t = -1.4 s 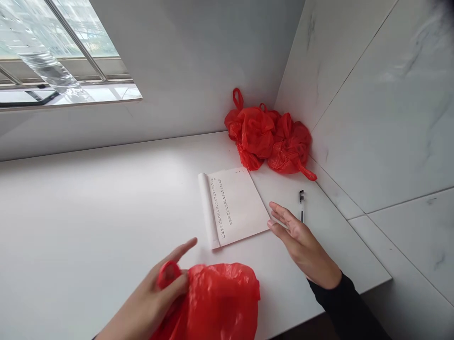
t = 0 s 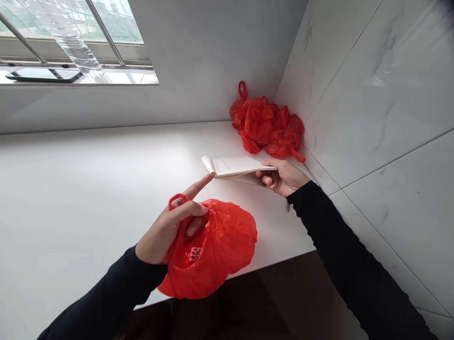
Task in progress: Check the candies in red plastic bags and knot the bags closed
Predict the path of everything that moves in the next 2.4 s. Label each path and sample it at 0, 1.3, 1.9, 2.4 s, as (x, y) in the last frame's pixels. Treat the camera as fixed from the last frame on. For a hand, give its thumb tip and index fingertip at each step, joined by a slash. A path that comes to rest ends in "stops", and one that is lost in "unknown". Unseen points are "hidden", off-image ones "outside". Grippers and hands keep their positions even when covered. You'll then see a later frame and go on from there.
red plastic bag of candies: (211, 247) (208, 248) (218, 262) (217, 287)
white notepad: (238, 168) (235, 166) (231, 179) (231, 179)
left hand: (207, 206)/(210, 181) (205, 207)/(212, 181) (217, 228)/(220, 221) (199, 250)/(210, 237)
right hand: (262, 163)/(257, 166) (261, 164)/(256, 166) (256, 184)/(252, 174) (226, 255)/(215, 254)

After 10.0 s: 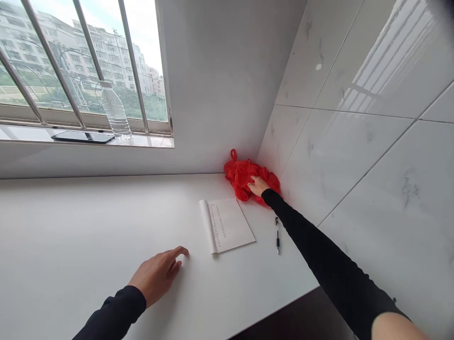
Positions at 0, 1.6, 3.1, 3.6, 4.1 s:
red plastic bag of candies: hidden (240, 283) (236, 295) (229, 298) (233, 303)
left hand: (177, 261)/(186, 260) (205, 261)/(203, 263) (186, 283)/(193, 281) (187, 281)/(192, 279) (178, 289)/(183, 285)

